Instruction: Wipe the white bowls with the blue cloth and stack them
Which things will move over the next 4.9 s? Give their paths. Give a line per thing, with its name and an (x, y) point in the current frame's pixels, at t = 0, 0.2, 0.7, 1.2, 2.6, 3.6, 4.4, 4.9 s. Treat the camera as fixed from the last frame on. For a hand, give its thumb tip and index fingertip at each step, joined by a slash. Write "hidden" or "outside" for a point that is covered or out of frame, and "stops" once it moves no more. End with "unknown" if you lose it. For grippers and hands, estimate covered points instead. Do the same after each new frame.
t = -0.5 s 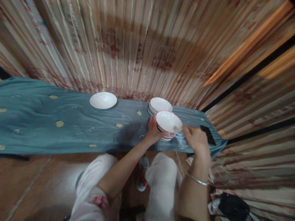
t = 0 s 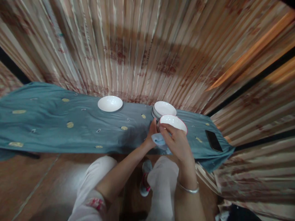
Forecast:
small white bowl with red flower pattern: (110, 104) (110, 104) (110, 104) (109, 105) (124, 122) stops
light blue wiping cloth: (159, 141) (143, 141) (122, 136) (122, 134) (121, 130) (133, 118) (120, 116) (113, 120)
right hand: (161, 127)/(156, 126) (143, 128)/(138, 129) (124, 126)/(120, 130) (123, 124)/(120, 127) (122, 132)/(116, 127) (135, 119)/(133, 118) (122, 120)/(119, 115) (115, 127)/(110, 124)

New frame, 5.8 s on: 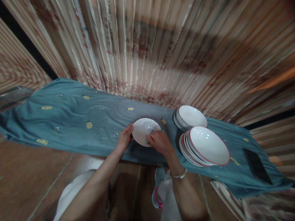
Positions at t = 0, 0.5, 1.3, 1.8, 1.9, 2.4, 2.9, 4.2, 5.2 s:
light blue wiping cloth: (151, 135) (146, 126) (144, 143) (136, 126) (136, 125) (151, 121) (157, 135) (139, 130) (135, 124)
left hand: (135, 127)/(136, 124) (135, 127)/(136, 124) (135, 126)/(137, 123) (135, 126)/(136, 125) (136, 126)/(136, 124) (136, 126)/(136, 123) (136, 126)/(136, 123) (137, 137)/(134, 129) (135, 131)/(131, 127)
right hand: (147, 136)/(150, 141) (142, 134)/(140, 128) (140, 138)/(138, 141) (139, 130)/(132, 123) (140, 127)/(134, 121) (153, 126)/(151, 122) (159, 137)/(157, 135) (142, 134)/(138, 132) (137, 131)/(134, 123)

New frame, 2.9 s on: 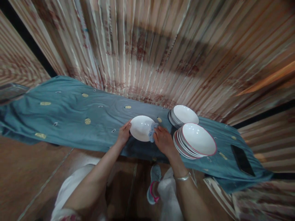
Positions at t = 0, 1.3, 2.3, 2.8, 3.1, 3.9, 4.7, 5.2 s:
light blue wiping cloth: (153, 131) (136, 126) (132, 120) (148, 123) (149, 139) (134, 132) (142, 120) (151, 130)
left hand: (133, 122)/(133, 121) (134, 131)/(131, 125) (132, 127)/(129, 123) (132, 128)/(127, 124) (130, 126)/(128, 123) (133, 125)/(134, 125) stops
right hand: (154, 133)/(153, 131) (139, 130)/(135, 128) (134, 127)/(131, 120) (150, 127)/(148, 127) (151, 132)/(150, 134) (135, 136)/(130, 129) (145, 125)/(142, 117) (154, 127)/(152, 125)

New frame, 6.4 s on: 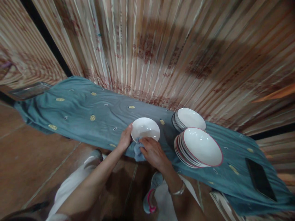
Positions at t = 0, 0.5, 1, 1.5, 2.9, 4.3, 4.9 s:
small white bowl with red flower pattern: (146, 131) (146, 131) (146, 131) (146, 131) (146, 132) (136, 125) (134, 131)
light blue wiping cloth: (139, 151) (131, 142) (133, 135) (142, 142) (145, 133) (158, 129) (133, 120)
left hand: (132, 124)/(137, 124) (130, 124)/(136, 130) (131, 126)/(136, 127) (134, 126)/(136, 125) (134, 127)/(137, 124) (135, 129)/(134, 130) (128, 126)/(134, 124)
right hand: (141, 147)/(137, 144) (132, 136)/(129, 132) (136, 133)/(131, 127) (144, 140)/(140, 142) (145, 138)/(142, 139) (159, 126)/(158, 122) (135, 129)/(132, 119)

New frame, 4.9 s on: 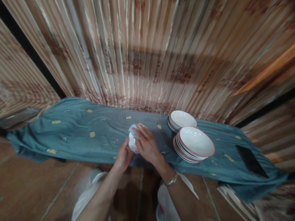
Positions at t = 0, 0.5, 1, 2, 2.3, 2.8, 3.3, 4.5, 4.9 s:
light blue wiping cloth: (133, 129) (139, 123) (143, 127) (142, 145) (133, 148) (127, 145) hidden (149, 136) (149, 144)
left hand: (129, 136)/(135, 133) (129, 136)/(134, 134) (125, 138)/(131, 133) (123, 139)/(129, 134) (123, 141)/(130, 136) (122, 142)/(130, 138) (121, 142)/(127, 137) stops
right hand: (137, 138)/(132, 129) (140, 128)/(136, 123) (144, 126)/(140, 125) (136, 154)/(143, 140) (134, 161)/(131, 148) (128, 154)/(123, 148) (115, 143)/(113, 141) (142, 129)/(139, 131) (149, 137)/(147, 134)

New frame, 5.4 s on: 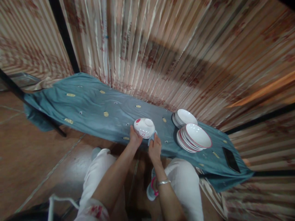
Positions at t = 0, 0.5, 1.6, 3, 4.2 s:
light blue wiping cloth: (152, 138) (146, 137) hidden (156, 131) (142, 131)
right hand: (153, 140)/(154, 133) (145, 149)/(144, 137) (133, 128)/(133, 130) (155, 124)/(152, 123) (143, 139)/(140, 130)

